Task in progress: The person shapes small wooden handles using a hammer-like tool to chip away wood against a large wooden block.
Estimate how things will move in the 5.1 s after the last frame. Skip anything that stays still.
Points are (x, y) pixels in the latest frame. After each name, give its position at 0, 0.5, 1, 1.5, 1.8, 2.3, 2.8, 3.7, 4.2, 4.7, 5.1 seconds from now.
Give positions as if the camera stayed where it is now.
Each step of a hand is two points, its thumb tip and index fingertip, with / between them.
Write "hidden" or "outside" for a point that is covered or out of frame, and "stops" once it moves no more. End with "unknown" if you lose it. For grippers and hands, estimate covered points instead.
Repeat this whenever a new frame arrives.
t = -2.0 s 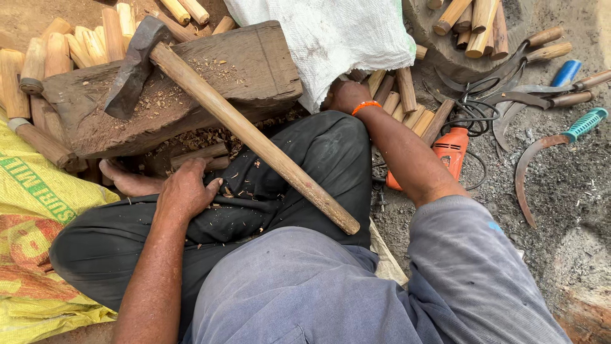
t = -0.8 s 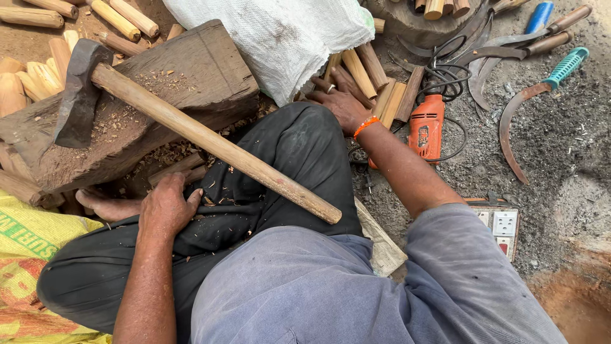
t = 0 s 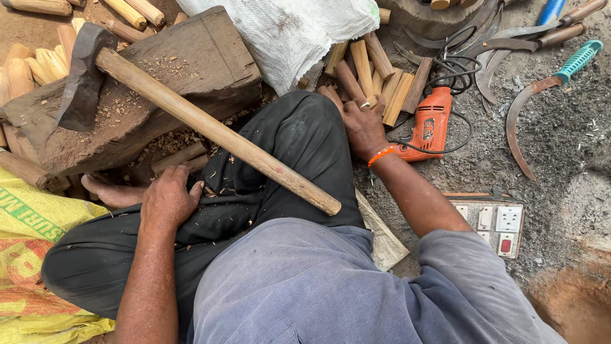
adze with long wooden handle: (196, 118) (196, 118) (196, 118) (196, 118) (196, 118) (246, 117) (198, 81) (90, 116) (70, 105) (24, 76) (33, 95)
pale wooden handle: hidden hidden hidden (350, 64) (313, 109) (129, 121) (49, 100) (78, 96) stops
reddish-brown wooden handle: (350, 84) (418, 66) (414, 50) stops
yellowish wooden handle: hidden (400, 88) (430, 85) stops
left hand: (201, 186)/(186, 166) (202, 187)/(188, 172) (205, 184)/(192, 165) (210, 181)/(199, 162) (250, 167)/(261, 147) (142, 137)/(110, 92) outside/(21, 62) (30, 69)/(25, 56) (40, 69)/(35, 58) (40, 66)/(39, 65) (37, 72)/(44, 67)
right hand: (340, 123)/(334, 108) (391, 100)/(420, 66) (334, 67)/(333, 45) (353, 73)/(347, 50) (324, 118)/(325, 96) (255, 117)/(245, 85) (245, 116)/(194, 58) (155, 149)/(60, 91) (144, 140)/(37, 68) (132, 145)/(19, 36) (140, 145)/(17, 47)

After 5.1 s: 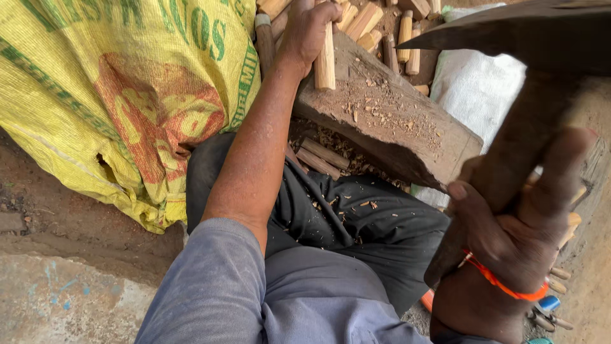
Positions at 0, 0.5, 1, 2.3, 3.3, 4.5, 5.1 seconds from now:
adze with long wooden handle: (514, 153) (517, 155) (404, 162) (490, 159) (555, 166) (439, 149) (389, 158)
left hand: (336, 13)/(335, 11) (342, 4)/(335, 13) (328, 4)/(332, 16) (334, 17)/(329, 14) (341, 6)/(341, 8) outside/(345, 3) (353, 6)/outside
right hand: (444, 191)/(551, 140) (452, 195)/(568, 142) (386, 171)/(412, 112) (430, 196)/(520, 139) (463, 189)/(584, 137) (406, 180)/(468, 128) (376, 172)/(406, 113)

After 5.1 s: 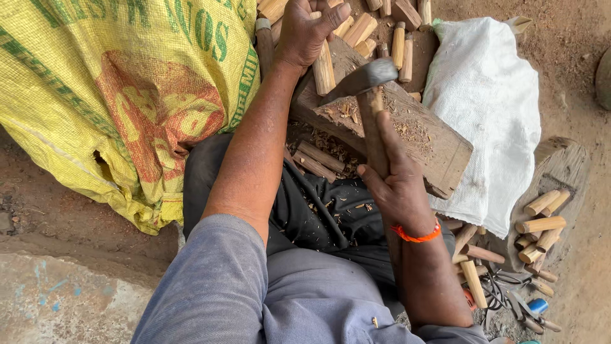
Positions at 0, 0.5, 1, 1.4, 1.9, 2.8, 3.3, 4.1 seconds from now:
adze with long wooden handle: (379, 158) (485, 162) (449, 152) (413, 177) (410, 168) (417, 172) (422, 165) (420, 176)
pale wooden handle: (323, 57) (312, 61) (311, 59) outside hidden hidden hidden hidden
dark brown wooden handle: (321, 156) (321, 156) (321, 156) (321, 156) (321, 156) (336, 169) (348, 151) (362, 75)
left hand: (342, 14)/(334, 4) (320, 1)/(317, 15) outside/(318, 7) outside (291, 55)/(281, 64) (319, 169)/(332, 156) (348, 164)/(346, 140) (369, 60)/(360, 32)
right hand: (367, 172)/(395, 114) (420, 196)/(507, 138) (401, 175)/(462, 116) (394, 193)/(422, 149) (394, 180)/(427, 142) (397, 181)/(439, 145) (400, 180)/(440, 141) (403, 184)/(439, 143)

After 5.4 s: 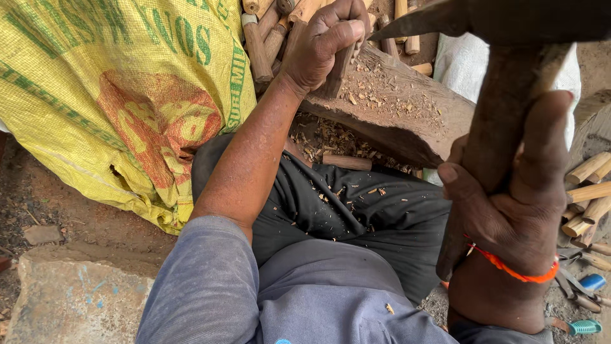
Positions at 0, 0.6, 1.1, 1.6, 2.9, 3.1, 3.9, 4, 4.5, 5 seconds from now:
adze with long wooden handle: (492, 139) (429, 138) (403, 145) (383, 147) (428, 139) (455, 136) (431, 139) (435, 140) (471, 140) (446, 140)
dark brown wooden handle: (341, 62) (334, 66) (335, 64) (335, 62) (323, 63) (328, 63) (333, 59) (332, 61) (324, 60) (326, 61)
left hand: (355, 27)/(361, 33) (354, 26)/(358, 33) (351, 26)/(355, 35) (359, 24)/(358, 33) (341, 14)/(348, 11) (351, 18)/(351, 27) (356, 9)/(357, 3) (355, 11)/(358, 1) (341, 13)/(346, 26) (343, 9)/(349, 25)
right hand: (434, 169)/(517, 103) (399, 167)/(432, 104) (386, 172)/(412, 111) (380, 171)/(398, 111) (405, 173)/(444, 111) (407, 172)/(460, 107) (404, 169)/(444, 108) (401, 170)/(437, 110) (425, 174)/(499, 109) (407, 170)/(456, 108)

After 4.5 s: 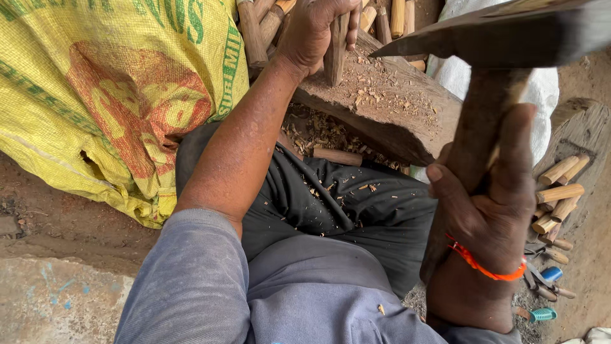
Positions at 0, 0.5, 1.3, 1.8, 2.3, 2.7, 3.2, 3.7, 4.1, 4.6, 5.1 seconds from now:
adze with long wooden handle: (475, 143) (449, 142) (400, 142) (411, 140) (402, 149) (442, 143) (413, 144) (390, 139) (414, 145) (421, 144) (383, 142)
left hand: (351, 3)/(353, 17) outside/(356, 17) outside/(356, 17) outside/(354, 3) outside/(356, 9) (351, 0)/(351, 28) outside/(346, 27) outside/(349, 19) outside/(353, 13) outside/(346, 21) outside/(344, 16)
right hand: (426, 174)/(505, 115) (407, 169)/(461, 110) (386, 162)/(412, 102) (392, 162)/(428, 102) (386, 166)/(414, 109) (403, 173)/(460, 119) (386, 165)/(420, 110) (381, 164)/(406, 105) (389, 166)/(426, 109) (394, 169)/(434, 105) (380, 165)/(404, 105)

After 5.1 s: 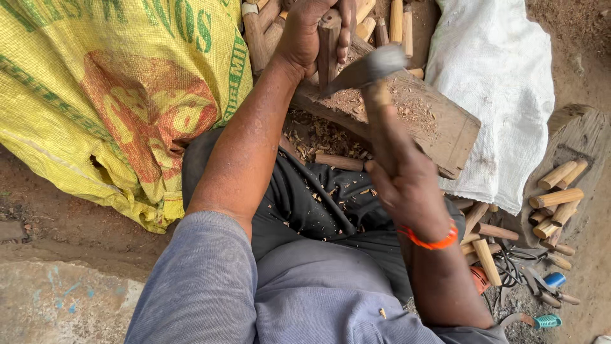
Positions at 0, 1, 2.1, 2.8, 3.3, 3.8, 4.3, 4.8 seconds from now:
adze with long wooden handle: (385, 143) (418, 168) (416, 159) (472, 148) (474, 146) (459, 148) (433, 150) (394, 146)
dark brown wooden handle: (327, 52) (374, 8) (353, 55) (352, 59) (352, 61) (348, 58) (346, 60) (354, 59)
left hand: outside/(346, 23) (359, 34)/(380, 3) (364, 12)/(366, 40) (365, 23)/(362, 43) (370, 21)/(365, 39) (362, 15)/(359, 32) (362, 23)/(360, 37) (375, 24)/(364, 41)
right hand: (382, 166)/(405, 107) (401, 167)/(437, 119) (398, 169)/(430, 111) (423, 175)/(497, 112) (425, 170)/(498, 106) (405, 167)/(451, 101) (400, 166)/(442, 106) (384, 163)/(413, 105)

